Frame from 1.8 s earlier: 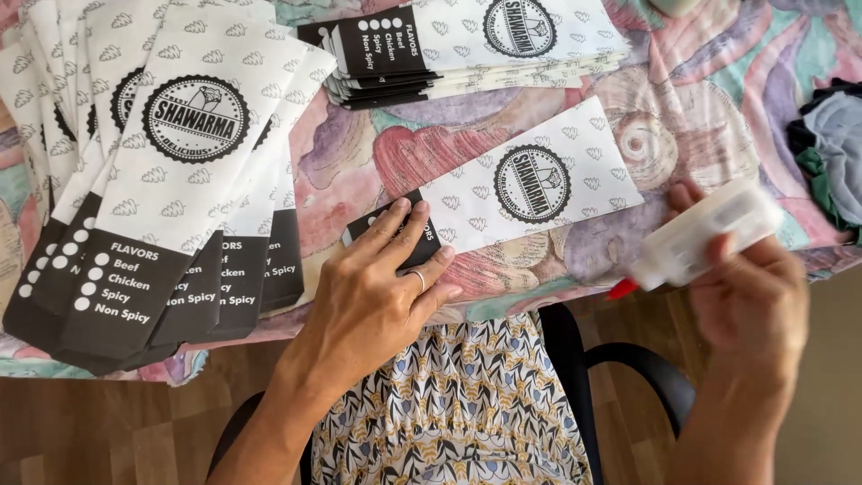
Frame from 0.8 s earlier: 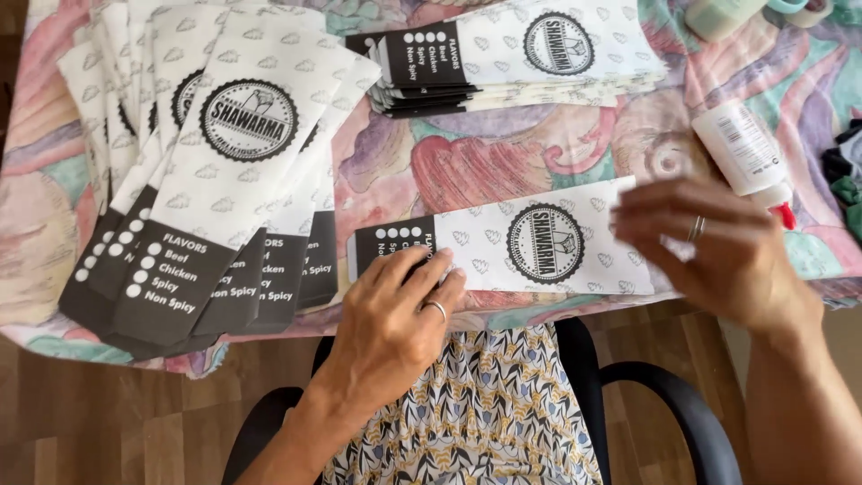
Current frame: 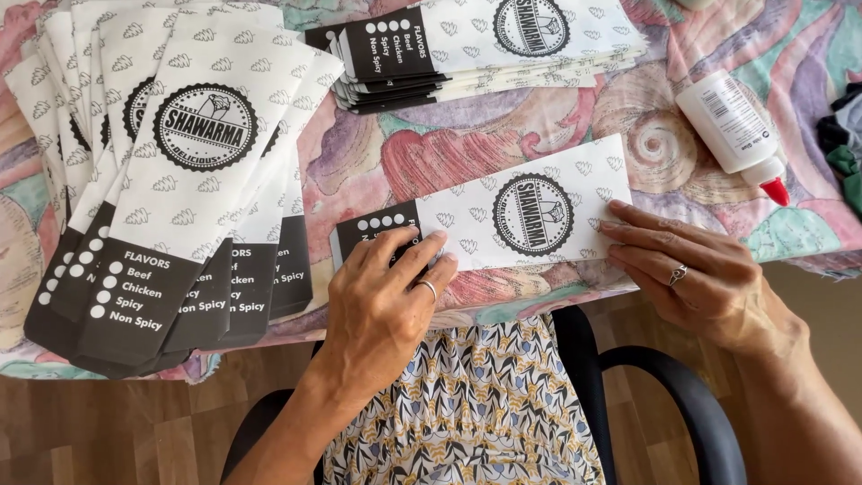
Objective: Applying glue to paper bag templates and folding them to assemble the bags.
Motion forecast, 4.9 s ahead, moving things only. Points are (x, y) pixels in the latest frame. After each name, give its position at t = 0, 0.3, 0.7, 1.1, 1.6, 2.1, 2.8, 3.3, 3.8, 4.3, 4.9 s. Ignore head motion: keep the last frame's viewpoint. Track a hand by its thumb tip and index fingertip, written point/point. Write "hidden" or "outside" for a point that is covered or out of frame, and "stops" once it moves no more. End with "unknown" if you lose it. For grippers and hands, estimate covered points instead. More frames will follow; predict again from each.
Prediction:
white glue bottle with red tip: (731, 129) (731, 129) (731, 129) (731, 129) (731, 129) (731, 129) (731, 129) (745, 129) (717, 196) (765, 204) (436, 238)
shawarma paper bag: (488, 220) (490, 221) (489, 221) (486, 222) (481, 223) (481, 261) (169, 154) stops
shawarma paper bag: (485, 31) (485, 31) (485, 31) (485, 31) (485, 31) (485, 31) (491, 210) (495, 207) (503, 198) (499, 199) (505, 176)
left hand: (432, 271)/(449, 257) (443, 270)/(448, 258) (474, 299)/(450, 260) (479, 250)/(437, 264) (444, 265)/(353, 199) (452, 317)/(432, 290) (351, 239)/(377, 196) (429, 265)/(431, 249) (408, 215)/(410, 213) (407, 206)/(399, 212) (414, 196)/(414, 203)
right hand: (618, 266)/(611, 251) (621, 265)/(611, 254) (571, 251)/(564, 203) (554, 265)/(543, 148) (569, 265)/(583, 137) (569, 77)/(539, 13) (598, 233)/(587, 209) (730, 162)/(763, 121) (694, 221)/(732, 193) (743, 219)/(789, 215) (430, 269)/(464, 205)

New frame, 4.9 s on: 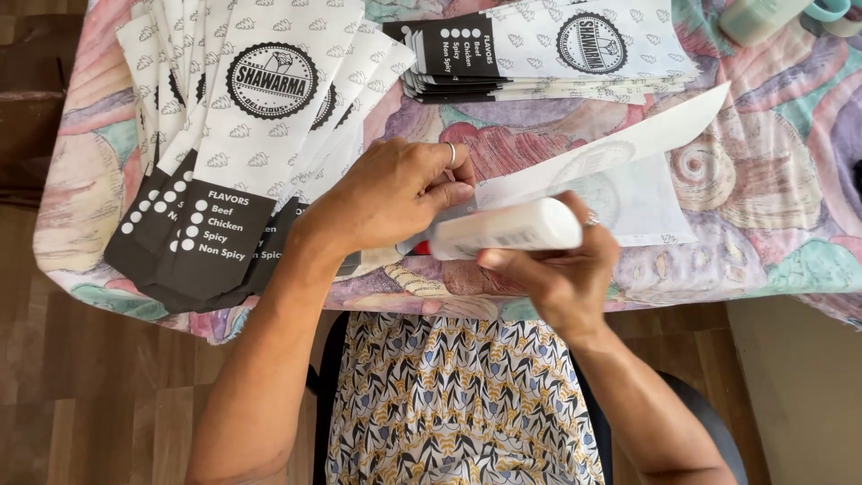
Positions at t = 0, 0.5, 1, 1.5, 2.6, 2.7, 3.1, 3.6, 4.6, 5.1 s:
white glue bottle with red tip: (502, 230) (786, 186) (783, 177) (783, 177) (783, 177) (783, 177) (783, 177) (783, 177) (789, 228) (782, 230)
shawarma paper bag: (559, 186) (547, 213) (541, 210) (542, 211) (541, 216) (540, 214) (509, 248) (251, 128) (260, 127) (260, 127)
shawarma paper bag: (547, 44) (547, 44) (547, 44) (547, 44) (547, 44) (547, 44) (547, 44) (529, 206) (542, 201) (541, 202)
left hand: (471, 195)/(468, 202) (486, 258)/(483, 249) (482, 258)/(471, 260) (476, 258)/(484, 252) (526, 275)/(447, 182) (540, 298)/(481, 180) (484, 299)/(473, 276) (213, 149)/(173, 104) (471, 210)/(470, 205) (471, 196)/(459, 201)
right hand: (476, 265)/(517, 209) (798, 172)/(831, 162) (642, 255)/(639, 243) (646, 252)/(641, 245) (615, 248)/(630, 141) (640, 238)/(654, 142) (624, 113)/(612, 58) (561, 251)/(549, 209) (784, 248)/(816, 234) (778, 254)/(858, 217)

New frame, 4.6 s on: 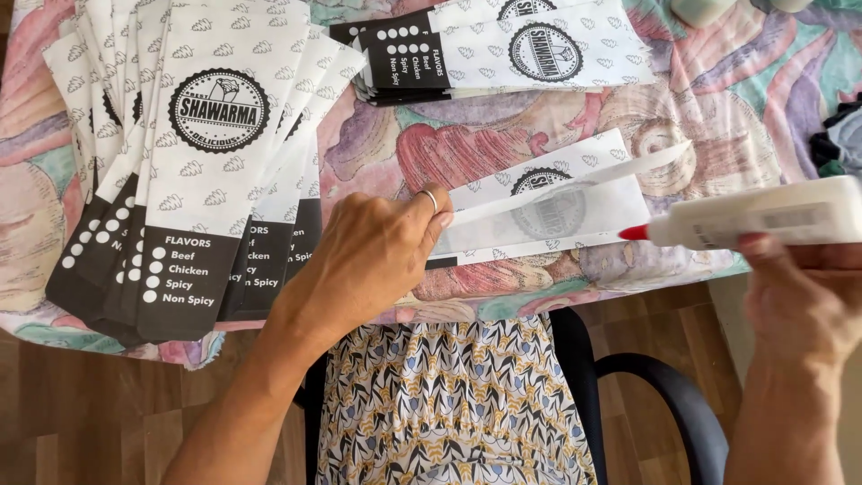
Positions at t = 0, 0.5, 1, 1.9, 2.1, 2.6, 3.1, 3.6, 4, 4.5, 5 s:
white glue bottle with red tip: (754, 218) (748, 222) (488, 250) (728, 185) (728, 185) (728, 185) (728, 185) (741, 190) (761, 187) (765, 191) (615, 209)
shawarma paper bag: (512, 209) (510, 210) (519, 194) (505, 217) (508, 217) (487, 258) (214, 146) (247, 148) stops
shawarma paper bag: (502, 54) (502, 54) (502, 54) (502, 54) (502, 54) (502, 54) (505, 174) (514, 190) (518, 191) (519, 189) (517, 179)
left hand: (442, 223)/(440, 217) (440, 209)/(428, 215) (445, 202)/(442, 215) (465, 303)/(476, 260) (469, 310)/(482, 245) (436, 300)/(451, 285) (165, 187)/(107, 139) (457, 249)/(453, 222) (446, 203)/(443, 200) (447, 198)/(436, 197) (445, 195)/(439, 195)
right hand: (752, 235)/(782, 220) (747, 242)/(820, 202) (500, 268)/(531, 230) (544, 267)/(515, 288) (577, 303)/(593, 221) (615, 134)/(613, 98) (577, 190)/(526, 175) (733, 191)/(744, 168) (762, 203)/(802, 187) (763, 202)/(790, 193) (618, 234)/(663, 190)

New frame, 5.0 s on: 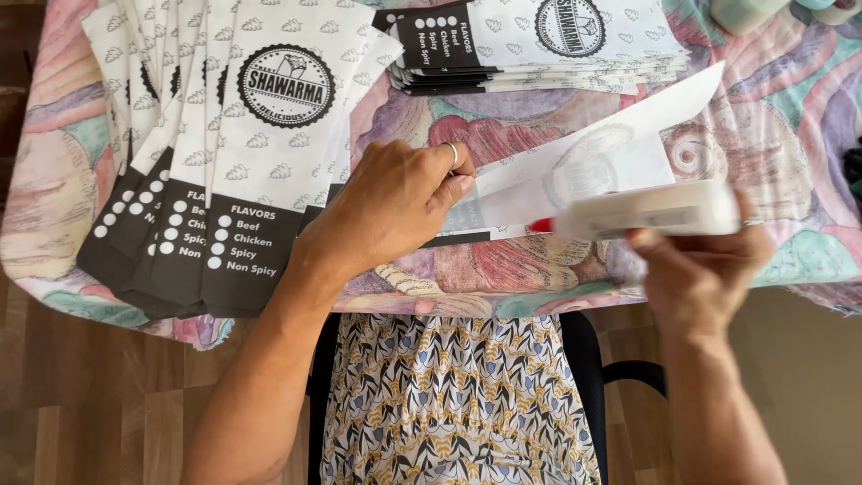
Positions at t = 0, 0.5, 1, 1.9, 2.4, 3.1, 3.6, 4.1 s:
white glue bottle with red tip: (642, 213) (637, 197) (776, 179) (779, 185) (779, 185) (823, 193) (770, 213) (723, 219)
shawarma paper bag: (541, 178) (533, 183) (537, 194) (495, 249) (239, 132) stops
shawarma paper bag: (527, 31) (527, 31) (527, 31) (527, 31) (532, 191) (544, 195) stops
left hand: (468, 190)/(461, 190) (483, 199)/(476, 189) (495, 300)/(497, 231) (438, 287)/(444, 271) (197, 158)/(218, 132) (473, 248)/(478, 213) (466, 192)/(458, 195) (464, 192)/(453, 197)
right hand: (640, 239)/(688, 197) (632, 215)/(667, 174) (767, 216)/(741, 148) (602, 88)/(591, 40) (609, 234)/(571, 225) (830, 210)/(857, 161) (760, 231)/(840, 190) (710, 239)/(756, 205)

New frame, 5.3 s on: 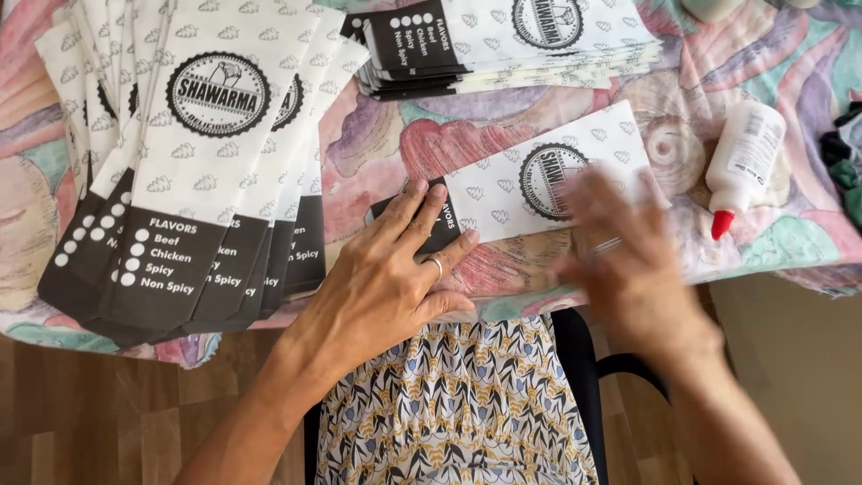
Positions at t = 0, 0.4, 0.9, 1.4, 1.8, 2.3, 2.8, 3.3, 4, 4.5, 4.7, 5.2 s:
white glue bottle with red tip: (743, 159) (743, 159) (743, 159) (743, 159) (766, 157) (719, 209) (791, 211) (571, 218) (659, 277) (770, 178) stops
shawarma paper bag: (513, 193) (511, 192) (381, 182) (194, 142) stops
shawarma paper bag: (504, 28) (504, 28) (571, 13) (522, 191) (526, 191) (525, 190) (529, 188) (536, 173) (527, 195) (507, 246) (408, 185) (167, 151)
shawarma paper bag: hidden hidden hidden (509, 36) (509, 36) (509, 36) (509, 36) (509, 36) (509, 36) (509, 36) (509, 36) (508, 175)
left hand: (471, 310)/(474, 234) (474, 309)/(472, 238) (277, 228)/(258, 208) (319, 196)/(317, 162) (460, 243)/(457, 217) (448, 186)/(445, 188) (442, 180)/(433, 187) (446, 182)/(441, 186) (476, 305)/(474, 233) (456, 291)/(459, 285) (319, 230)/(323, 229) (341, 191)/(349, 172)
right hand: (552, 265)/(553, 270) (645, 253)/(661, 169) (574, 64)/(584, 101) (676, 184)/(665, 167) (751, 180)/(753, 158) (694, 239)/(751, 214) (793, 222)/(836, 197) (559, 240)/(592, 207) (675, 280)/(650, 226) (774, 141)/(807, 105) (644, 64)/(635, 11) (577, 217)/(548, 193)

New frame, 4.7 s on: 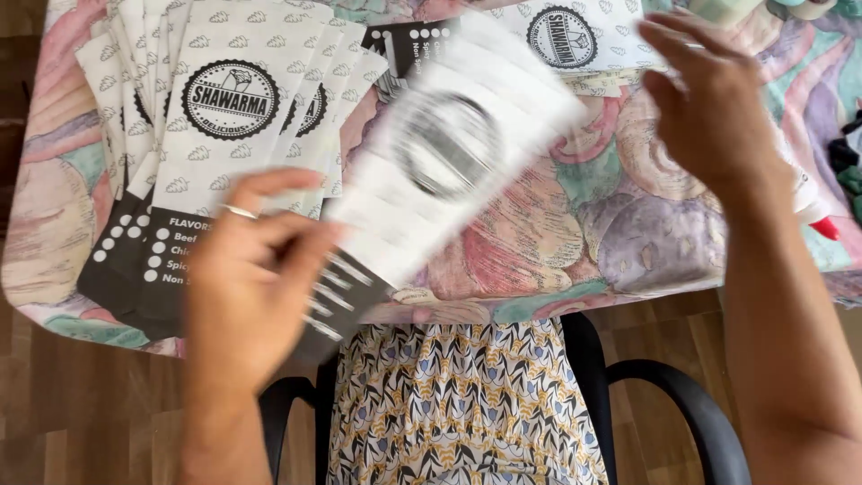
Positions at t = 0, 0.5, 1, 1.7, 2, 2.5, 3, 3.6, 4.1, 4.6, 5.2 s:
white glue bottle with red tip: (800, 189) (800, 189) (797, 170) (757, 209) (788, 217) (549, 220) (529, 275) (779, 171) (772, 164) (762, 150) (815, 171)
shawarma paper bag: (418, 186) (191, 152) (191, 152) (191, 152) (191, 152) (191, 152) (191, 152) (191, 152) hidden hidden hidden
shawarma paper bag: (525, 40) (515, 178) (528, 192) (537, 179) (538, 182) (542, 167) (532, 191) (529, 234) (238, 131) (200, 139) (200, 139)
shawarma paper bag: hidden (524, 48) (524, 48) (524, 48) (524, 48) (524, 48) (524, 48) (524, 48) (525, 50) (538, 180) (541, 176)
left hand: (333, 227)/(337, 227) (354, 191)/(362, 173) (470, 235)/(470, 212) (469, 181)/(462, 182) (466, 173)/(459, 181) (468, 172)/(463, 177) (494, 261)/(488, 214) (485, 286)/(481, 260) (171, 176)/(123, 137) (467, 228)/(482, 206) (478, 201)/(478, 192)
right hand: (646, 72)/(637, 21) (581, 219)/(552, 195) (782, 199)/(816, 160) (744, 224)/(781, 233) (793, 226)/(833, 213) (542, 247)/(574, 220) (538, 291)/(520, 220) (776, 156)/(783, 149) (566, 86)/(543, 57) (767, 157)/(776, 118) (844, 176)/(861, 133)

